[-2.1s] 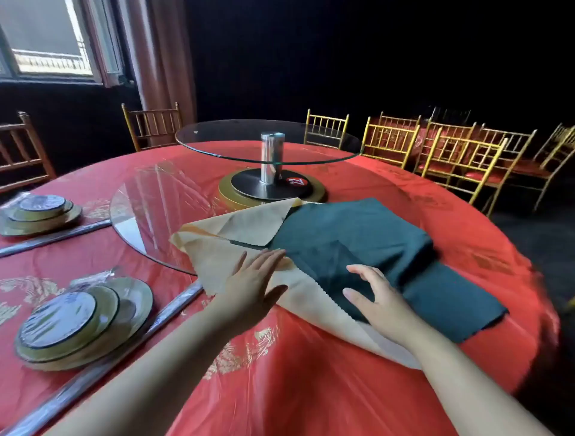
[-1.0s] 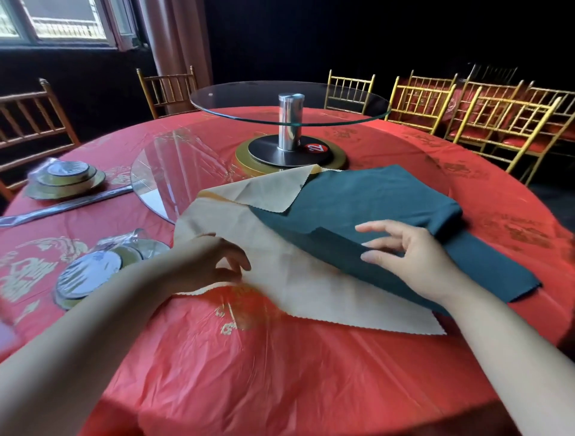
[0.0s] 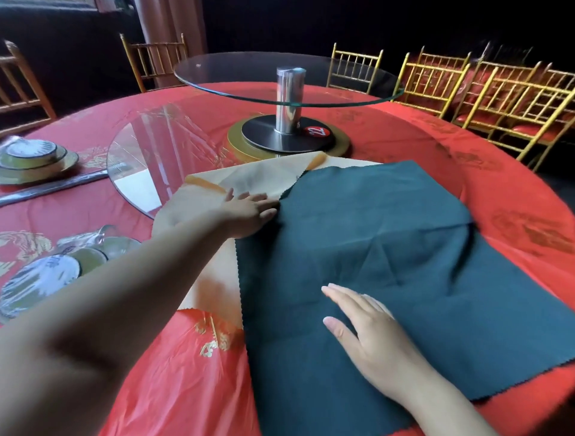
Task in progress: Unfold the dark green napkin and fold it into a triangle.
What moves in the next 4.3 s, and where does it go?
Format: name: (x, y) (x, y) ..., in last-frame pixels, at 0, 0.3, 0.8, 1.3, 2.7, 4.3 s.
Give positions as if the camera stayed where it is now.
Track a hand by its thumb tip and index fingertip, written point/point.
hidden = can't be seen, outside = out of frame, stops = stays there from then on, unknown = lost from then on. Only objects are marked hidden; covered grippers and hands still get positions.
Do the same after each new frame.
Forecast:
dark green napkin: (377, 261) (369, 253) (366, 256) (366, 256) (366, 256) (342, 259)
beige napkin: (243, 193) (222, 209) (226, 194) (225, 208) (209, 219) (209, 219)
left hand: (273, 206)/(277, 198) (232, 165)/(212, 144) (255, 191)/(250, 186) (252, 180)/(244, 157) (288, 318)/(302, 267) (334, 328)/(338, 304)
right hand: (334, 324)/(317, 282) (322, 319)/(316, 300) (323, 319)/(317, 299) (321, 317)/(317, 298) (327, 349)/(316, 299) (532, 347)/(517, 343)

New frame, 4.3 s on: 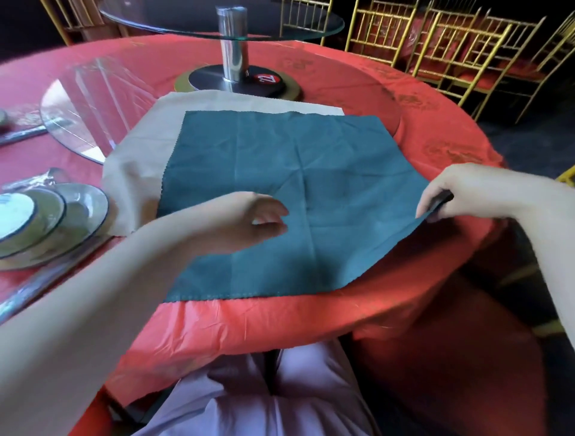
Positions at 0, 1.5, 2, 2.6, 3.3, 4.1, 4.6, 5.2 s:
dark green napkin: (292, 189) (243, 159) (284, 200) (279, 213) (287, 221) (292, 218) (301, 206) (301, 206)
left hand: (279, 229)/(284, 213) (215, 258)/(218, 239) (178, 264)/(203, 260) (160, 292)/(184, 293) (218, 265)/(206, 255) (204, 265)/(179, 250) (191, 257)/(175, 248) (221, 271)/(209, 251)
right hand: (430, 223)/(418, 220) (303, 171)/(302, 175) (346, 250)/(342, 252) (361, 203)/(364, 180) (364, 186)/(375, 191) (307, 173)/(304, 159) (285, 165)/(286, 150) (285, 162)/(287, 148)

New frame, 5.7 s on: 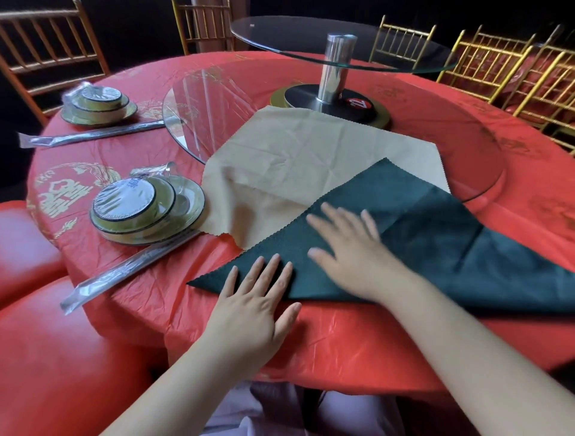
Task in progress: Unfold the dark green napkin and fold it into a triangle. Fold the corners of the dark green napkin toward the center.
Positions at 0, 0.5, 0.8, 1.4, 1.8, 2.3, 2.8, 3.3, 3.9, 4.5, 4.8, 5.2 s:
dark green napkin: (395, 243) (395, 243) (395, 243) (395, 243) (395, 243) (395, 243) (395, 243) (395, 243) (395, 247) (416, 251) (426, 262) (395, 256)
left hand: (294, 311)/(291, 252) (265, 288)/(255, 238) (270, 276)/(276, 233) (331, 278)/(335, 231) (361, 289)/(342, 245) (445, 291)/(425, 247) (462, 304)/(443, 253) (450, 294)/(451, 255) (568, 316)/(543, 296) (542, 299)/(535, 290) (561, 313)/(552, 307) (522, 312)/(470, 304)
right hand: (309, 244)/(308, 209) (292, 285)/(293, 244) (290, 288)/(294, 245) (334, 291)/(343, 252) (404, 291)/(402, 255) (430, 291)/(426, 253) (530, 287)/(513, 259) outside outside outside outside (450, 214)/(453, 191)

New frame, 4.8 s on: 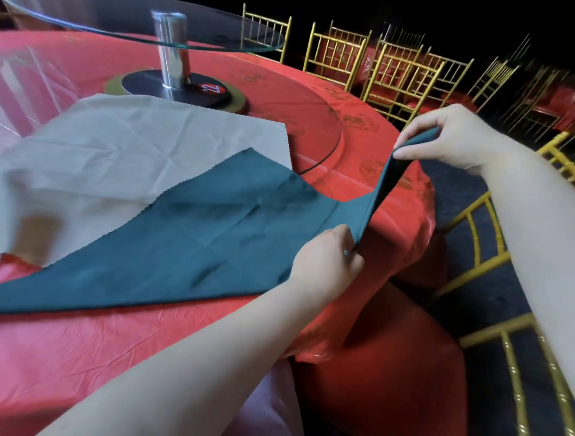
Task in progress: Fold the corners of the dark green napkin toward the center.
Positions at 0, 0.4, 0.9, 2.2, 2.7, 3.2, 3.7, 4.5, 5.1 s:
dark green napkin: (238, 234) (230, 235) (210, 237) (214, 235) (214, 235) (217, 235) (202, 225) (203, 239) (225, 230)
left hand: (356, 251)/(350, 248) (322, 259)/(300, 262) (288, 274)/(272, 242) (287, 283)/(274, 264) (294, 283)/(283, 233) (294, 285)/(283, 236) (240, 297)/(250, 238) (24, 273)/(41, 276) (208, 150)/(201, 109)
right hand: (393, 157)/(394, 149) (279, 185)/(281, 163) (261, 158)/(272, 149) (284, 274)/(288, 255) (305, 250)/(312, 242) (335, 216)/(337, 214) (251, 260)/(258, 259) (202, 306)/(206, 310) (246, 311)/(259, 312)

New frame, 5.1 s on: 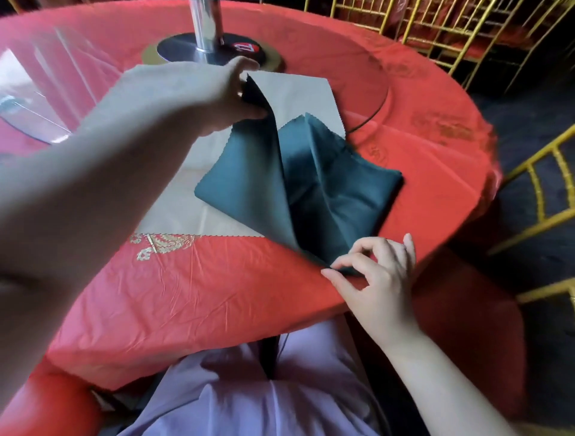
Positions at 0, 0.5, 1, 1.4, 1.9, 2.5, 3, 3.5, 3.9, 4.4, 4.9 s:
dark green napkin: (296, 189) (316, 183) (315, 184) (316, 183) (318, 182) (313, 180) stops
left hand: (273, 107)/(260, 64) (303, 116)/(288, 80) (302, 123)/(294, 106) (300, 120)/(300, 109) (297, 110)/(296, 89) (282, 238)/(283, 219) (251, 236)/(270, 199) (248, 219)/(237, 184) (304, 213)/(312, 185) (318, 238)/(309, 191) (332, 232)/(329, 192)
right hand: (324, 266)/(334, 268) (339, 252)/(341, 264) (341, 254)/(349, 265) (340, 252)/(341, 231) (340, 253)/(339, 233) (278, 263)/(283, 233) (276, 270)/(282, 220) (277, 270)/(283, 221) (270, 266)/(282, 223) (320, 312)/(322, 249) (372, 246)/(352, 228)

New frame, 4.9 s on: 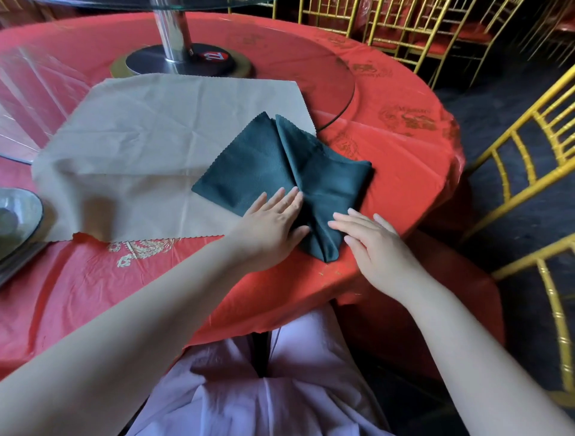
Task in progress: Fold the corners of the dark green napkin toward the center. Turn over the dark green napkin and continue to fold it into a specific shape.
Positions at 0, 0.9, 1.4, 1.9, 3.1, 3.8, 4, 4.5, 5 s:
dark green napkin: (287, 180) (287, 180) (287, 180) (287, 180) (285, 167) (250, 179) (206, 157) (238, 252) (244, 261)
left hand: (307, 224)/(303, 187) (333, 247)/(317, 191) (332, 247)/(318, 196) (309, 245)/(310, 204) (289, 196)/(286, 207) (223, 95)/(211, 105) (159, 45)/(159, 42) (200, 167)/(202, 171) (233, 190)/(223, 190)
right hand: (346, 233)/(327, 219) (315, 230)/(314, 193) (345, 192)/(335, 173) (338, 236)/(322, 228) (315, 212)/(310, 195) (236, 116)/(233, 67) (273, 188)/(260, 156) (301, 207)/(292, 205) (309, 210)/(314, 209)

